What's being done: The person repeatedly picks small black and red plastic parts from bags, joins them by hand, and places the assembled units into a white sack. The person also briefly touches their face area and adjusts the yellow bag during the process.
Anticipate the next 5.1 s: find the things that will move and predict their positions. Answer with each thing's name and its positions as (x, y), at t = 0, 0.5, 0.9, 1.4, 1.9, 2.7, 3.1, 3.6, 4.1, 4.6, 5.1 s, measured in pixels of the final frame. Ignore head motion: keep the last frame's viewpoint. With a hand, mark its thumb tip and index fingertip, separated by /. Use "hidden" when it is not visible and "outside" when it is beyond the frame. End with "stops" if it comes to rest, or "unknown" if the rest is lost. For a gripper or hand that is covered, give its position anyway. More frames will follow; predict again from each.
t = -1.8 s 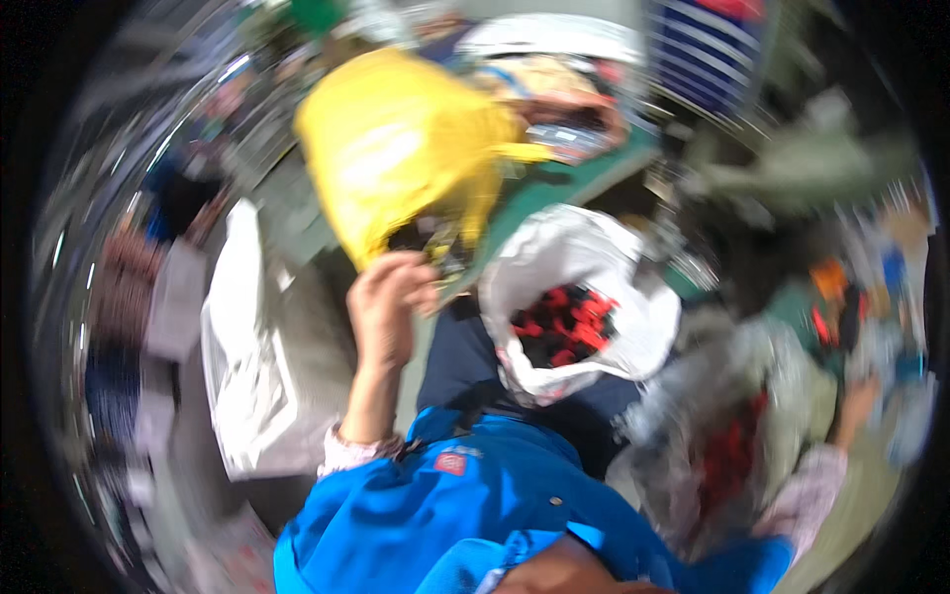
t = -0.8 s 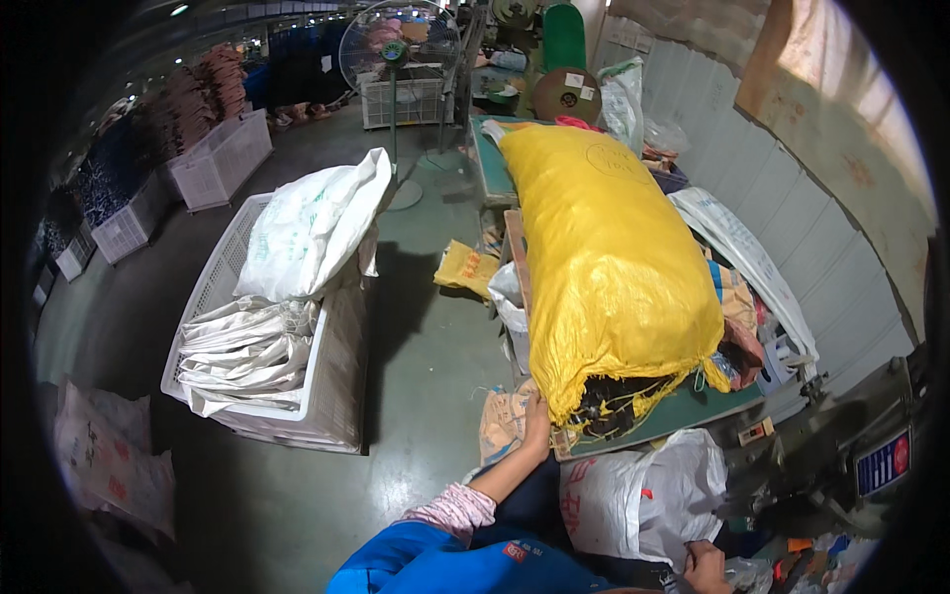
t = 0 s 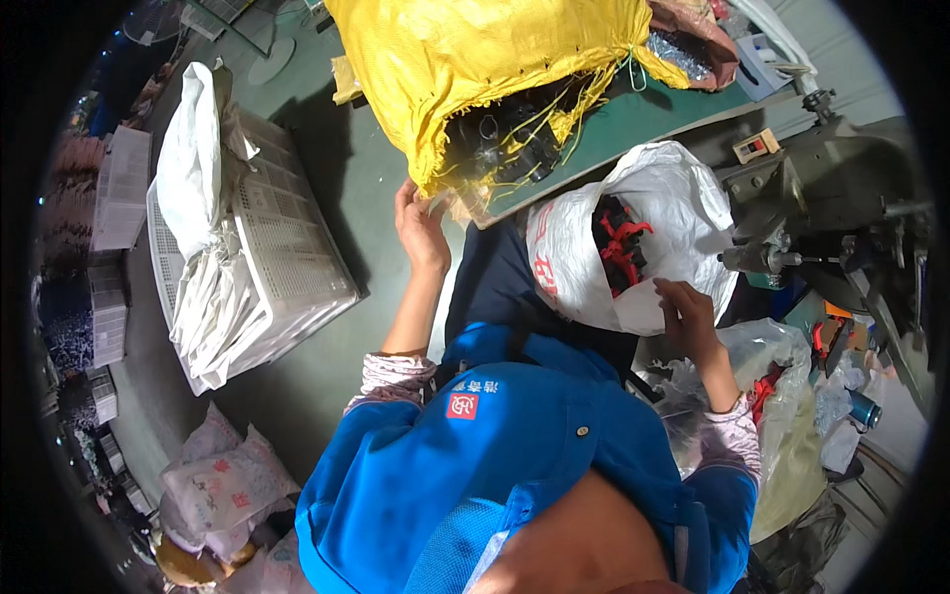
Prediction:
white woven sack: (631, 241) (647, 255) (663, 257) (652, 255) (645, 252) (645, 242) stops
clear plastic bag of red parts: (750, 408) (750, 408) (750, 408) (750, 408) (750, 408) (750, 456) (764, 469) (737, 459) (755, 460) (741, 460) (741, 460)
small metal wrench: hidden hidden hidden hidden hidden hidden hidden hidden (806, 478) (776, 455) (751, 401)
left hand: (422, 199)/(414, 175) (483, 241)/(482, 224) (496, 222)/(502, 214) (466, 256)/(468, 249) (593, 264)/(618, 244) (705, 388)/(704, 363) (694, 438)/(734, 435) (638, 443)/(659, 454) (677, 426)/(681, 428) (693, 365)/(702, 360) (681, 268)/(687, 260)
right hand: (668, 298)/(658, 281) (586, 215)/(583, 193) (599, 229)/(606, 213) (596, 222)/(600, 199) (661, 328)/(669, 318) (767, 510)/(771, 515) (768, 546)/(780, 547) (682, 496)/(676, 499) (738, 483)/(730, 475) (773, 458)/(775, 460) (762, 393)/(759, 376)

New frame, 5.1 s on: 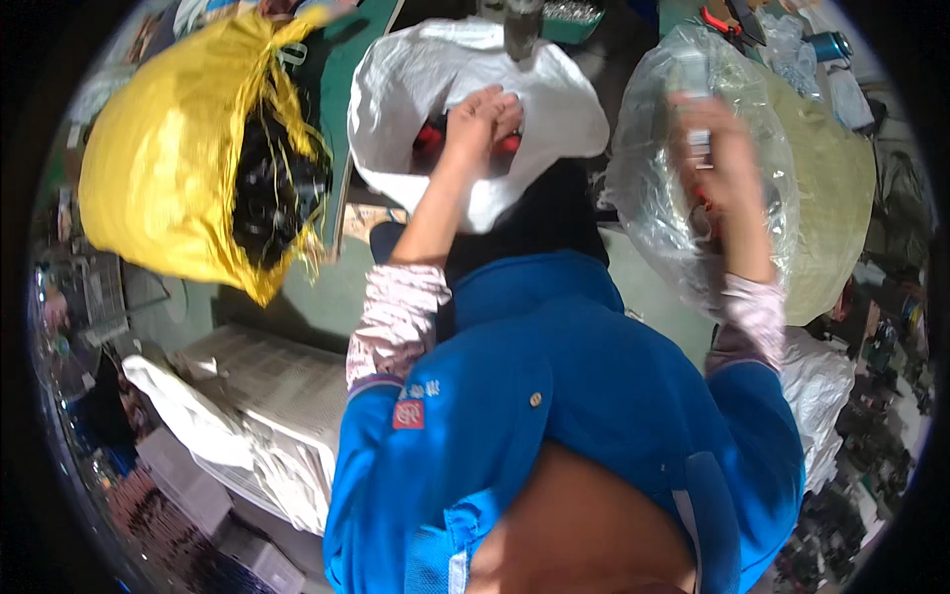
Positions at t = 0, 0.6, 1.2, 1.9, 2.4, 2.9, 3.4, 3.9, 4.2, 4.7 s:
small metal wrench: (698, 126) (537, 91) (535, 107) (520, 112) (540, 98) (504, 82) (506, 82) (487, 76) (499, 91) (532, 86)
left hand: (507, 102)/(511, 90) (501, 71)/(499, 57) (509, 70)/(500, 57) (482, 68)/(486, 67) (480, 66)/(484, 69) (485, 63)/(485, 64) (479, 65)/(500, 67) (482, 69)/(498, 70) (493, 68)/(505, 68) (496, 67)/(507, 61)
right hand: (699, 109)/(681, 98) (543, 89)/(532, 104) (522, 77)/(514, 92) (510, 92)/(500, 116) (518, 85)/(522, 107) (494, 82)/(480, 102) (493, 90)/(480, 108) (469, 77)/(453, 89) (484, 86)/(476, 100) (522, 100)/(532, 109)

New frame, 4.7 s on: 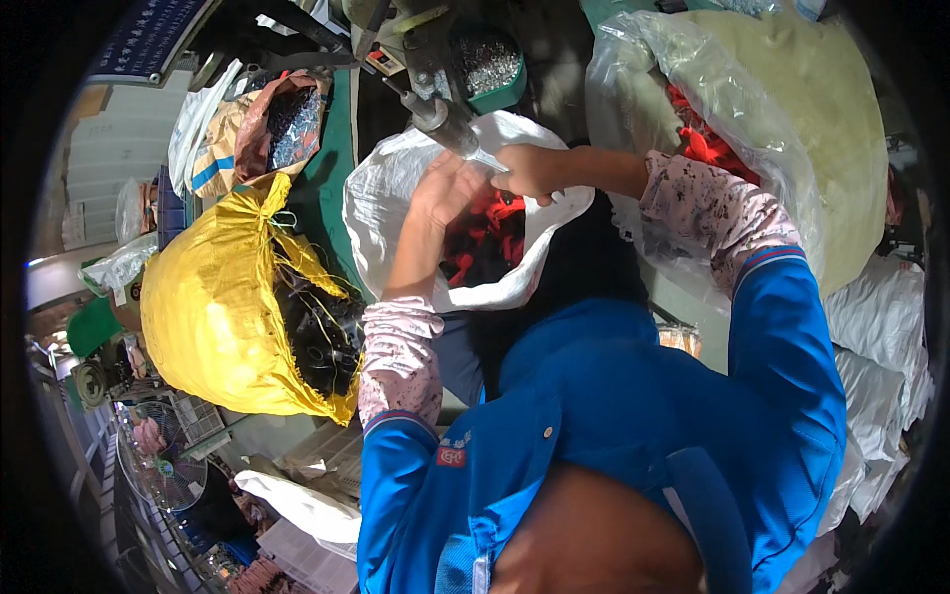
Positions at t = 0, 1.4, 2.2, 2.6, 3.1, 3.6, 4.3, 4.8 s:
white woven sack: (465, 211) (462, 210) (474, 193) (465, 199) (456, 212) stops
small metal wrench: (494, 163) (604, 5) hidden hidden hidden hidden hidden hidden
black plastic bracket: hidden hidden hidden hidden (283, 398) (410, 274) (533, 306) (531, 299)
white plastic scrap strip: hidden hidden hidden hidden hidden (717, 173) (716, 134) (708, 200)
left hand: (461, 151)/(468, 140) (526, 281)/(505, 244) (433, 320)/(425, 299) (326, 335)/(301, 339) (292, 391)/(274, 396) (412, 296)/(401, 255) (507, 262)/(532, 278) (518, 266)/(540, 271)
right hand: (493, 180)/(508, 180) (585, 42)/(592, 36) (595, 157)/(597, 168) (578, 177)/(568, 171) (683, 146)/(681, 127) (738, 169)/(736, 174) (732, 141)/(736, 138) (720, 209)/(713, 199)

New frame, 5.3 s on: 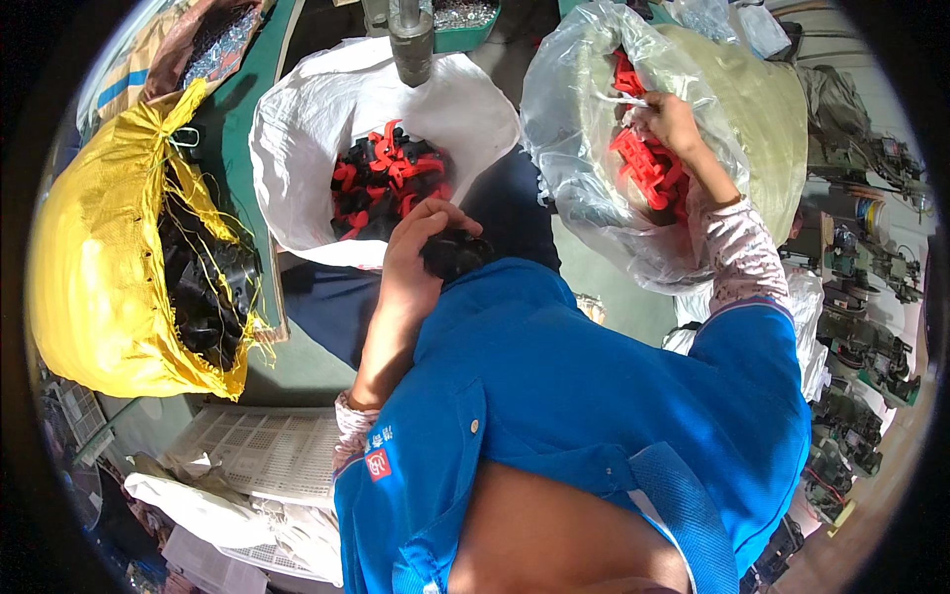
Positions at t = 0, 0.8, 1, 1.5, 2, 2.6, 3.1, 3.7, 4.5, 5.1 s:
black plastic bracket: (456, 254) (529, 212) (529, 212) (332, 249) (405, 254) (477, 242) (480, 237) (494, 220) (431, 198) (386, 91)
white plastic scrap strip: (626, 102) (514, 135) (412, 166) (281, 281) (229, 412) (165, 342) hidden hidden hidden hidden
red plastic lever: hidden hidden hidden hidden hidden hidden hidden hidden (615, 151) (483, 57)
left hand: (434, 214)/(462, 213) (511, 154)/(519, 142) (435, 150)/(456, 142) (284, 247)/(287, 234) (219, 404)/(215, 406) (163, 346)/(158, 346) (151, 366)/(154, 348) (278, 338)/(278, 328) (425, 213)/(432, 179) (386, 82)/(388, 67)
right hand: (639, 112)/(635, 104) (533, 112)/(520, 112) (458, 147)/(426, 132) (329, 271)/(313, 239) (400, 242)/(398, 235) (467, 250)/(473, 240) (468, 243)/(474, 234) (488, 217)/(490, 208) (610, 161)/(617, 146) (511, 62)/(491, 64)

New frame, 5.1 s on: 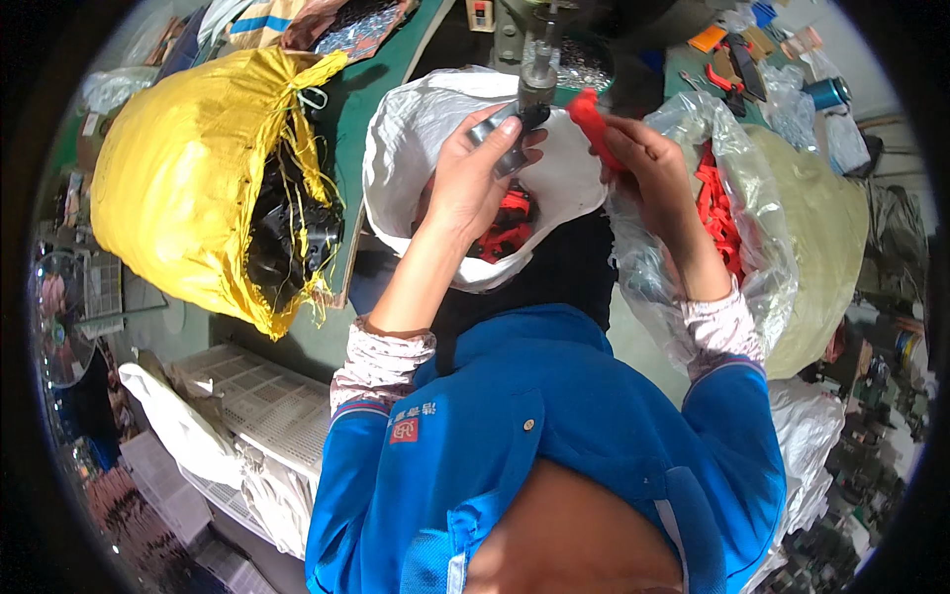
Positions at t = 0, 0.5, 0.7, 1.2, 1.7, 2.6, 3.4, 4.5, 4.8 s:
black plastic bracket: (509, 131) (501, 102) (512, 55) (520, 58) (516, 57) (458, 126) (469, 131) (461, 162) (462, 164)
red plastic lever: (594, 126) (557, 95) (574, 43) (575, 60) (577, 61) (482, 160) (491, 167) (494, 160) (504, 168)
left hand: (512, 123)/(514, 110) (495, 88)/(510, 74) (501, 37)/(519, 39) (506, 24)/(528, 46) (492, 21)/(517, 41) (435, 147)/(440, 129) (448, 154)/(447, 124) (444, 152)/(470, 152) (449, 155)/(458, 167)
right hand: (616, 137)/(598, 134) (557, 109)/(550, 89) (571, 56)/(574, 44) (571, 67)/(570, 70) (565, 58)/(567, 61) (500, 168)/(493, 148) (506, 176)/(499, 160) (501, 176)/(502, 145) (498, 192)/(491, 143)

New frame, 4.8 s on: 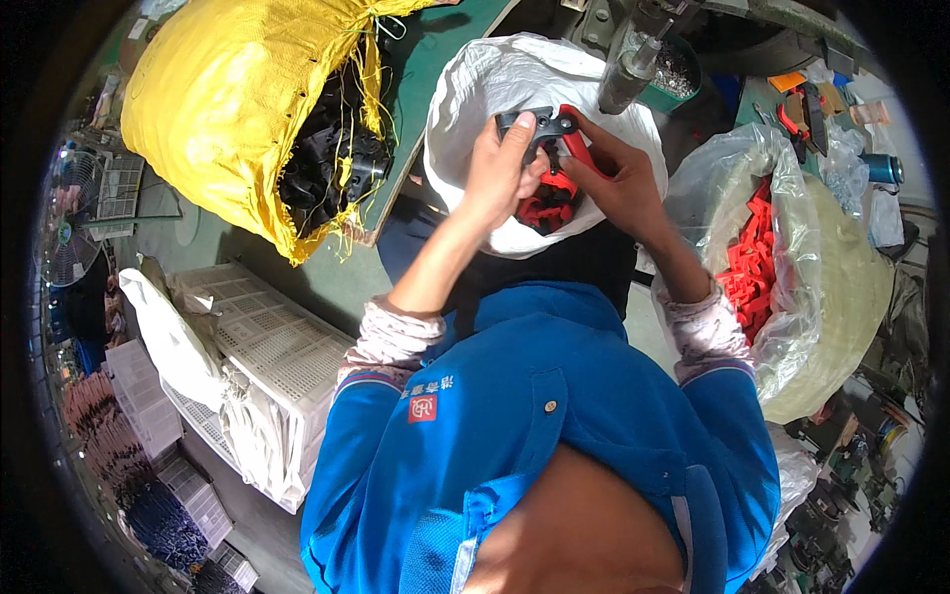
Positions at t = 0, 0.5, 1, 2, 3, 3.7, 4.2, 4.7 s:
red plastic lever: (577, 144) (571, 162) hidden hidden hidden hidden hidden hidden
black plastic bracket: hidden hidden hidden (449, 131) (607, 34) (589, 27) (512, 80) hidden
red plastic lever: hidden hidden hidden (782, 199) (671, 41) (655, 49) (575, 77) hidden
left hand: (527, 116)/(531, 130) (519, 130)/(528, 140) (322, 140)/(313, 111) (441, 134)/(448, 100) (601, 19)/(614, 20) (549, 61)/(565, 71) (362, 146)/(361, 119) (323, 145)/(307, 119)
right hand: (566, 166)/(570, 116) (555, 172)/(569, 130) (585, 202)/(584, 182) (767, 206)/(777, 204) (664, 60)/(668, 39) (654, 51)/(652, 58) (584, 96)/(586, 56) (736, 213)/(737, 198)

